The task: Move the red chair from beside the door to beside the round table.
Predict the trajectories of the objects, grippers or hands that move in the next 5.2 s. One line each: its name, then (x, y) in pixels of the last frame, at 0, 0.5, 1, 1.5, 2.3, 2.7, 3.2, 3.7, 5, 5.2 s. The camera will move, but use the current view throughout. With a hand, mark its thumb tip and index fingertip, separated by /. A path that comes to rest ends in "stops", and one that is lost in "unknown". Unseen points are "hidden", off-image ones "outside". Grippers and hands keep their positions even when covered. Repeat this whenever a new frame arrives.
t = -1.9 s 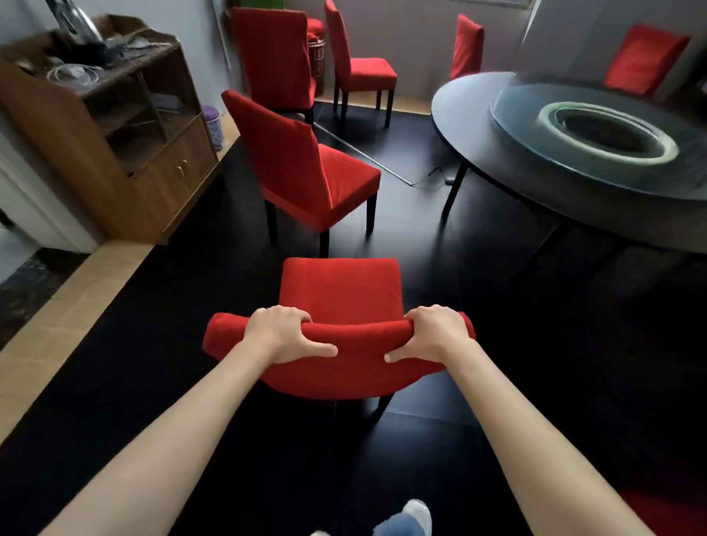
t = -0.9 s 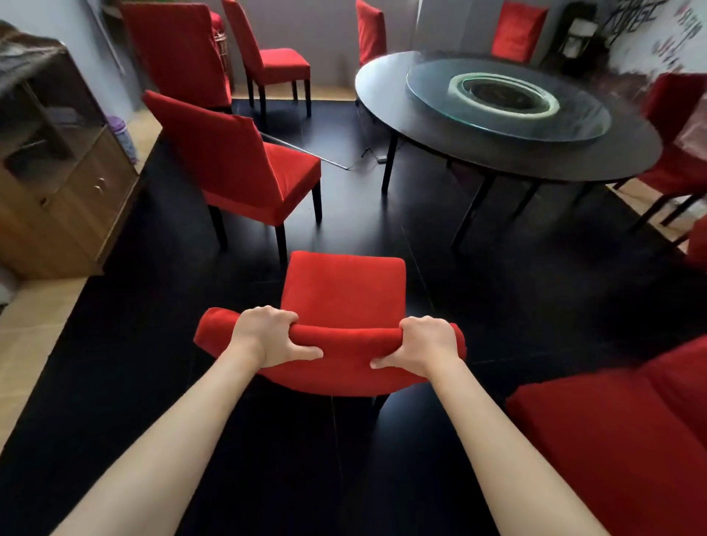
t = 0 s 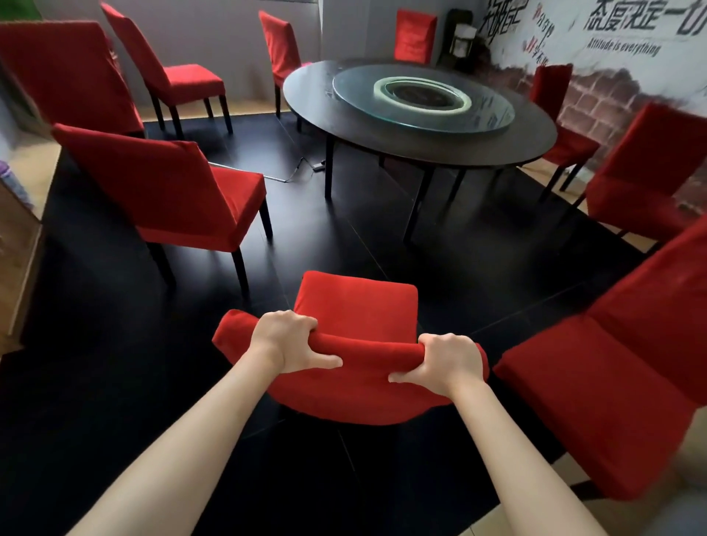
red covered dining chair: (353, 354) (355, 334) (364, 300) (378, 277) (374, 281) (373, 282) (371, 281) (367, 262) (373, 236) (374, 235)
left hand: (342, 360)/(307, 339) (343, 315)/(313, 300) (353, 258)/(325, 251) (383, 215)/(355, 212) (379, 230)/(349, 229) (379, 232)/(346, 232) (376, 230)/(345, 227) (369, 203)/(343, 201) (370, 164)/(346, 166) (368, 165)/(348, 167)
right hand: (385, 377)/(427, 361) (381, 334)/(421, 323) (384, 275)/(419, 267) (410, 229)/(437, 223) (405, 246)/(432, 238) (405, 248)/(434, 242) (403, 244)/(431, 240) (393, 218)/(421, 214) (390, 180)/(414, 179) (391, 181)/(412, 175)

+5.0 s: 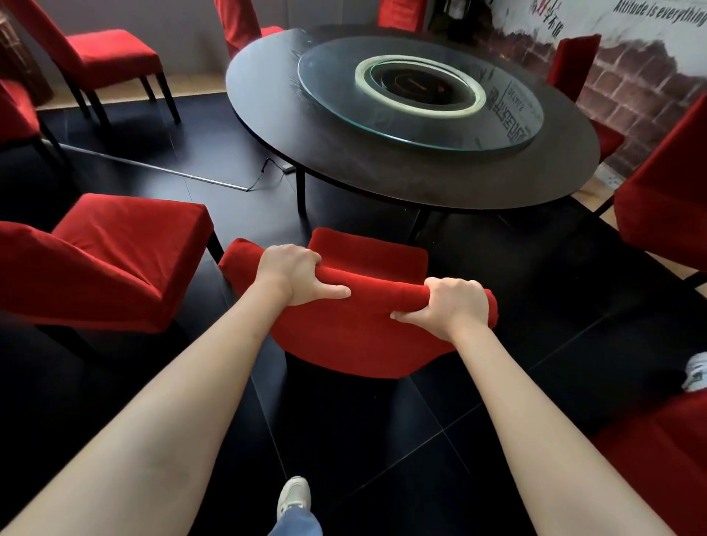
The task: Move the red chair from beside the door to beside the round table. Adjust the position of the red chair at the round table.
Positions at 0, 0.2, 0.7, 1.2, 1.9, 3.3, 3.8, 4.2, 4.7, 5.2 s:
red covered dining chair: (99, 271) (99, 271) (99, 271) (99, 271) (99, 271) (97, 271) (100, 275) (98, 283) (91, 301) (97, 298)
left hand: (351, 289)/(308, 280) (348, 289)/(311, 278) (290, 361)/(263, 325) (21, 497)/outside outside outside outside outside outside outside
right hand: (389, 312)/(433, 304) (391, 311)/(427, 291) (379, 377)/(413, 318) (182, 473)/(214, 366) outside outside outside/(3, 226) outside outside outside

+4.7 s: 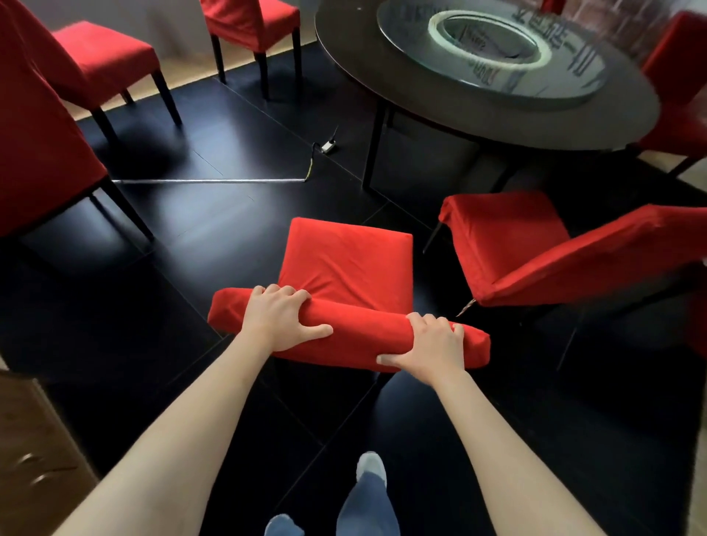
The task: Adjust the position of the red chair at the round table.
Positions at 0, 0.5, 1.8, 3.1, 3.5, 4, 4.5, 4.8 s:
red covered dining chair: (348, 315) (348, 308) (351, 216) (333, 156) (332, 155) stops
left hand: (333, 325)/(308, 296) (332, 316)/(308, 290) (333, 193)/(312, 186) (313, 129)/(305, 128) (312, 128)/(303, 127) (313, 126)/(300, 127) (284, 114)/(275, 104) (204, 79)/(190, 56)
right hand: (375, 355)/(408, 322) (373, 346)/(405, 313) (363, 218)/(391, 206) (333, 157)/(366, 155) (333, 158)/(367, 153) (332, 158)/(366, 154) (319, 153)/(354, 118) (251, 117)/(279, 80)

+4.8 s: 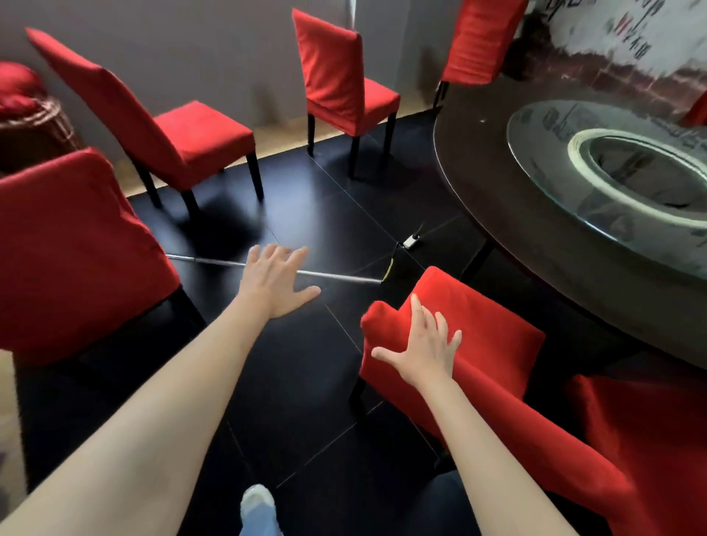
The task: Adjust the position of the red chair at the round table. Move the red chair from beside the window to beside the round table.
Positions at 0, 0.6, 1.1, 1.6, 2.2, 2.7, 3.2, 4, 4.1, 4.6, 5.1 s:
red covered dining chair: (77, 260) (77, 260) (77, 260) (54, 260) (58, 263) (63, 277) (68, 292) (77, 297) (80, 294) (83, 281) (94, 256)
left hand: (317, 286)/(304, 247) (86, 219)/(49, 183) outside outside outside outside outside outside outside outside outside
right hand: (371, 346)/(416, 292) (176, 253)/(207, 195) (84, 214)/(94, 153) (20, 213)/(22, 152) (15, 218)/(24, 161) (17, 250)/(41, 194) outside/(42, 246) outside/(17, 267) outside/(26, 261) outside/(35, 240) outside/(56, 213)

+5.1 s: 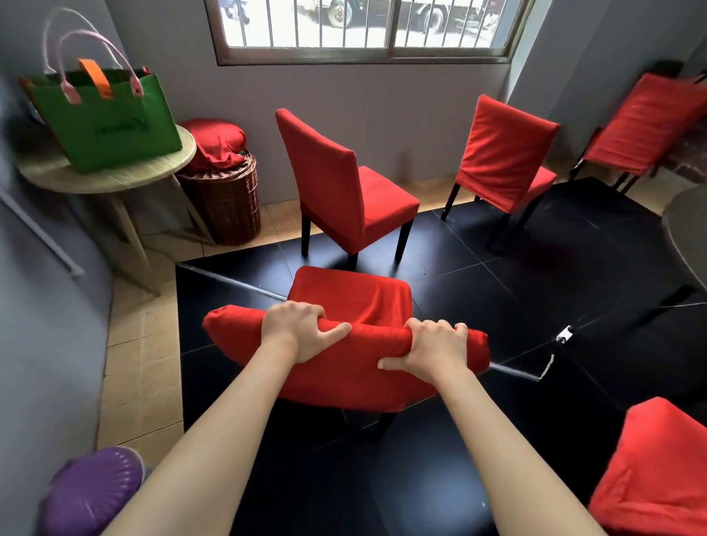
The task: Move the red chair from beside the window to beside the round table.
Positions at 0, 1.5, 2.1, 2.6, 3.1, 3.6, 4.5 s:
red covered dining chair: (348, 345) (385, 357) (363, 343) (356, 334) (353, 331) (331, 331) (339, 326)
left hand: (346, 323)/(320, 321) (367, 303)/(344, 302) (353, 296)/(336, 298) (354, 302)/(343, 297) (353, 299)/(343, 297) (333, 313)/(323, 308) (351, 299)/(334, 296)
right hand: (373, 360)/(409, 335) (369, 376)/(420, 380) (352, 358)/(407, 371) (353, 353)/(408, 372) (365, 333)/(406, 371) (349, 348)/(388, 396) (383, 336)/(409, 374)

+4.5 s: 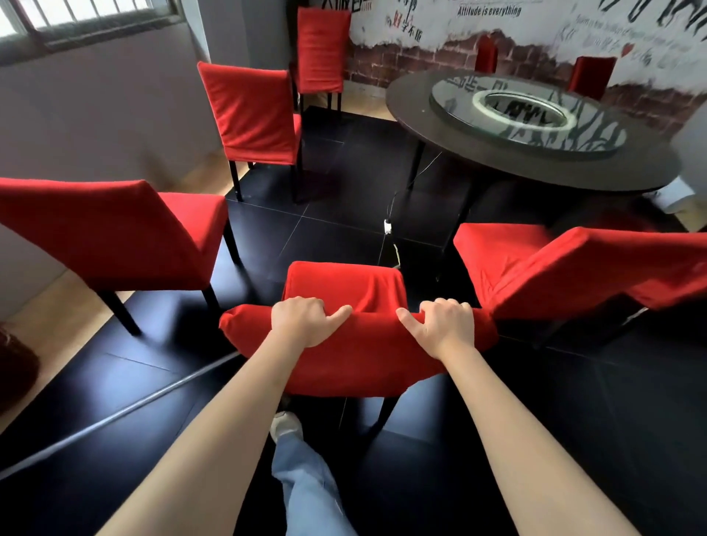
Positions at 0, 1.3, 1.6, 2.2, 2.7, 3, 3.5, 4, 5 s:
red covered dining chair: (348, 337) (367, 321) (368, 324) (375, 337) (368, 308) (355, 274) (340, 234) (330, 214) (356, 180)
left hand: (347, 307)/(316, 320) (350, 292)/(325, 300) (346, 293)/(317, 306) (329, 312)/(298, 335) (322, 275)/(291, 293) (314, 240)/(295, 253) (321, 202)/(308, 214) (321, 184)/(312, 194) (354, 154)/(344, 162)
right hand: (399, 309)/(426, 318) (406, 296)/(427, 307) (401, 299)/(424, 313) (397, 327)/(421, 347) (387, 293)/(406, 312) (368, 255)/(387, 269) (365, 213)/(384, 235) (360, 198)/(377, 222) (387, 159)/(402, 182)

